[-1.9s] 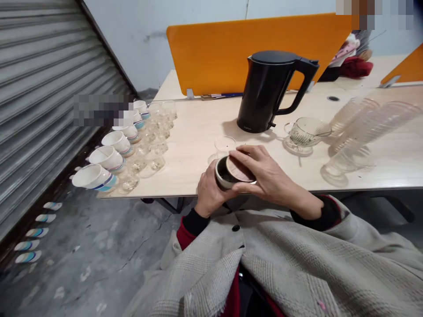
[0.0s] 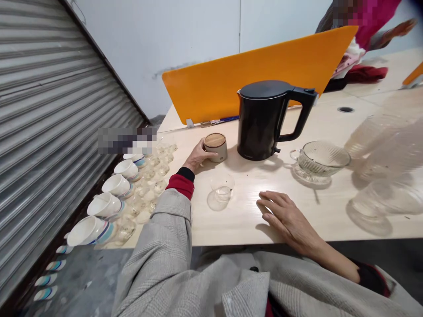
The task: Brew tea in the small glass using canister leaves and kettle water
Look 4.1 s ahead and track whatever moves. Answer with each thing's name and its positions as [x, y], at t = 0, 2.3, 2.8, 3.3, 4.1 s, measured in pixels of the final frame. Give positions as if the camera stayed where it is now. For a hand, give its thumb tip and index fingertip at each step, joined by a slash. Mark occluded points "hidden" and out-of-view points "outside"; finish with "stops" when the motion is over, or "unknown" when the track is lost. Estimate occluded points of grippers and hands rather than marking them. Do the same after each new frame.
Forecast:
black electric kettle: [262, 121] [300, 192] [288, 217] [287, 224] [281, 222]
left hand: [219, 155]/[214, 137] [254, 237]/[240, 194] [288, 246]/[265, 198] [279, 223]/[267, 195] [275, 221]/[266, 195]
right hand: [263, 214]/[255, 205] [394, 150]/[397, 186] unknown

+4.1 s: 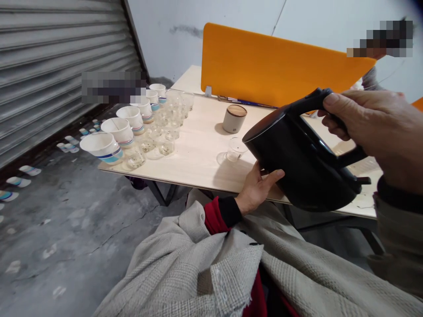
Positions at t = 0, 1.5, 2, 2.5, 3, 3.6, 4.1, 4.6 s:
black electric kettle: [301, 158] [302, 153] [312, 107] [295, 105] [285, 105] [293, 103] stops
left hand: [285, 169]/[275, 158] [293, 168]/[279, 154] [212, 142]/[205, 135] [216, 150]/[213, 142] [219, 153]/[217, 146] stops
right hand: [325, 100]/[332, 127] [365, 97]/[356, 123] outside/[389, 100] unknown

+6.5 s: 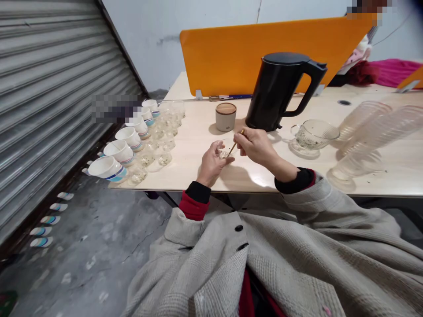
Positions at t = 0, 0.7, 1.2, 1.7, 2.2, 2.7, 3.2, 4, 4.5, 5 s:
small gold spoon: [235, 144] [243, 141] [237, 150] [241, 147] [239, 150] [241, 149] [275, 138] [320, 135] [322, 138] [322, 138]
left hand: [235, 158]/[225, 142] [234, 159]/[224, 143] [233, 159]/[223, 144] [233, 159]/[222, 145] [234, 160]/[222, 146] [234, 161]/[222, 148] [229, 163]/[223, 149] [222, 166]/[221, 151] [218, 160]/[214, 146] [215, 162]/[211, 152]
right hand: [235, 134]/[239, 144] [249, 130]/[249, 140] [240, 144]/[240, 151] [243, 144]/[241, 151] [243, 148]/[241, 153] [247, 143]/[245, 150] [293, 132]/[284, 139] [328, 132]/[322, 131] [309, 148]/[329, 132] [236, 169]/[243, 153]

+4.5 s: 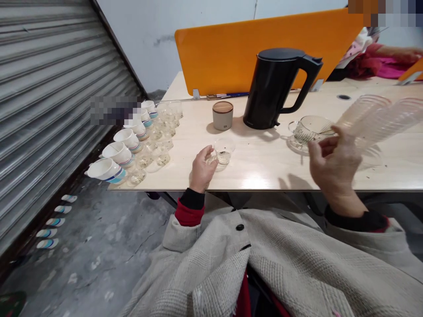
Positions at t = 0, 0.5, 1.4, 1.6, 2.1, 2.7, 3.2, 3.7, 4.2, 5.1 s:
right hand: [306, 145]/[326, 128] [234, 167]/[241, 151] [232, 166]/[241, 151] unknown

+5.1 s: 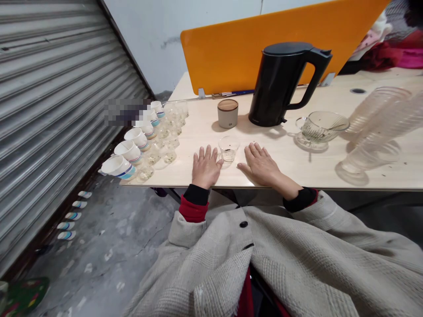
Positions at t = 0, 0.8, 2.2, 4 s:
small clear cup: [229, 150] [229, 150] [223, 205] [208, 203]
right hand: [237, 164]/[244, 148] [257, 152]/[261, 137] [255, 150]/[250, 139] [202, 192]/[194, 175]

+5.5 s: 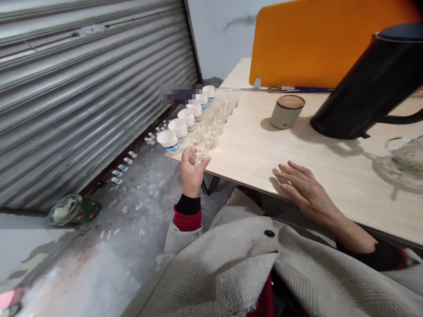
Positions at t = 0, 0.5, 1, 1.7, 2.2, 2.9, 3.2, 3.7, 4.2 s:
left hand: [210, 158]/[193, 147] [212, 156]/[193, 146] [210, 158]/[193, 150] [208, 156]/[191, 149] [207, 155]/[192, 152] [193, 161]/[180, 155] [164, 151]/[149, 145] [177, 148]/[166, 141] [178, 150]/[167, 142]
right hand: [282, 185]/[271, 175] [279, 187]/[269, 180] [276, 189]/[268, 182] [275, 191]/[267, 181] stops

